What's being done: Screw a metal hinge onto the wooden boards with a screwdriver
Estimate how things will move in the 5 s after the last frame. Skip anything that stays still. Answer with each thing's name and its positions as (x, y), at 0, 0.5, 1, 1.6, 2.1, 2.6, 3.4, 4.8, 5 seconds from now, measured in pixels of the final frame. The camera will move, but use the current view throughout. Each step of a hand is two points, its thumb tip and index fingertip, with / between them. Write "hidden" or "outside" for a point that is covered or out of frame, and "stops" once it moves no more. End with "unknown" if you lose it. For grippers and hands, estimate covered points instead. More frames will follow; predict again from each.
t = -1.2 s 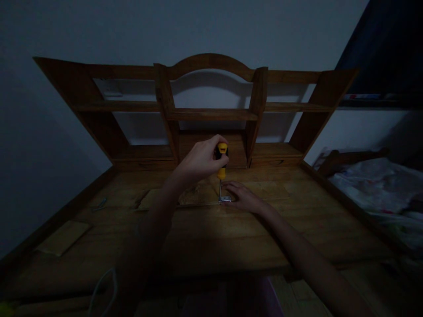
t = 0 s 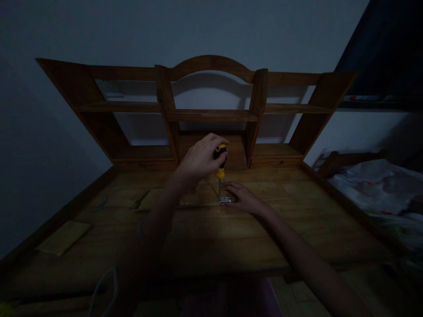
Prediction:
left hand: (227, 153)/(231, 145) (231, 152)/(220, 149) (228, 154)/(228, 145) (233, 154)/(226, 146) (227, 154)/(233, 144) (231, 158)/(231, 146) (233, 158)/(234, 143) (224, 154)/(227, 144) (231, 154)/(231, 146)

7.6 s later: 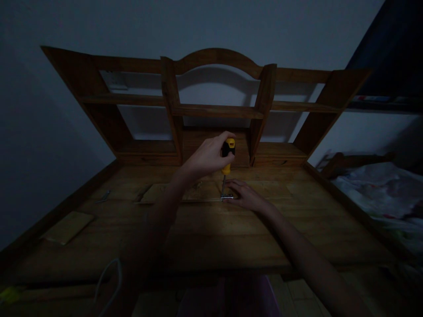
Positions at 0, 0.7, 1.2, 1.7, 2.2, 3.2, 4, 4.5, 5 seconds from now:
yellow and black screwdriver: (226, 168) (226, 168) (226, 167) (226, 168) (225, 168) (226, 167) (226, 167) (218, 145) (235, 169)
left hand: (232, 153)/(237, 140) (234, 155)/(234, 136) (237, 154)/(232, 140) (231, 155)/(235, 140) (238, 153)/(233, 141) (236, 155)/(232, 143) (237, 151)/(230, 139) (228, 126)/(214, 112) (245, 153)/(237, 134)
right hand: (226, 202)/(223, 186) (226, 202)/(222, 186) (226, 202)/(222, 187) (226, 202)/(223, 187) (226, 201)/(223, 186) (226, 201)/(223, 186) (226, 201)/(222, 186) (226, 201)/(222, 187) (243, 179)/(235, 164)

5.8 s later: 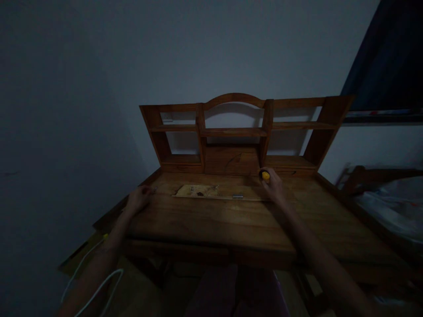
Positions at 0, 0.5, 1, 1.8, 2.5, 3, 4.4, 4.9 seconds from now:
yellow and black screwdriver: (263, 175) (268, 178) (267, 178) (260, 179) (260, 179) (260, 180) (253, 168) (253, 169)
left hand: (154, 192)/(151, 193) (153, 194)/(148, 196) (182, 176)/(179, 177) (240, 191)/(241, 193) (241, 191)/(245, 193) (243, 194)/(246, 196) stops
right hand: (263, 180)/(260, 171) (265, 178)/(267, 176) (264, 178)/(267, 175) (257, 181)/(258, 177) (257, 181)/(259, 176) (257, 182)/(259, 177) (248, 164)/(253, 164) (247, 165)/(253, 163)

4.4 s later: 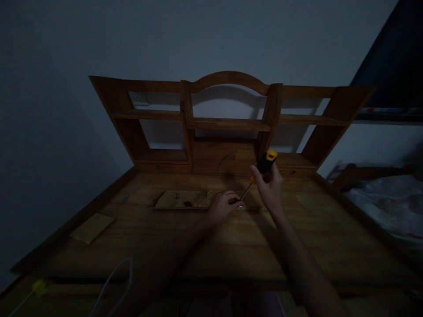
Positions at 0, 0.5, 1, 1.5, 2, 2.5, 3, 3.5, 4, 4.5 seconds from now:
yellow and black screwdriver: (258, 173) (258, 175) (254, 173) (249, 172) (246, 174) stops
left hand: (245, 203)/(242, 203) (245, 204)/(242, 203) (245, 203)/(242, 203) (249, 174)/(245, 161) (254, 153)/(252, 147) (261, 156)/(254, 149) (259, 156)/(256, 151) (259, 157)/(256, 152) stops
right hand: (253, 169)/(258, 168) (252, 170)/(258, 167) (246, 170)/(254, 168) (248, 171)/(251, 168) (262, 176)/(258, 175) (245, 206)/(242, 190) (244, 213)/(241, 191) (243, 212)/(241, 191) (243, 211)/(241, 191) (239, 211)/(238, 192)

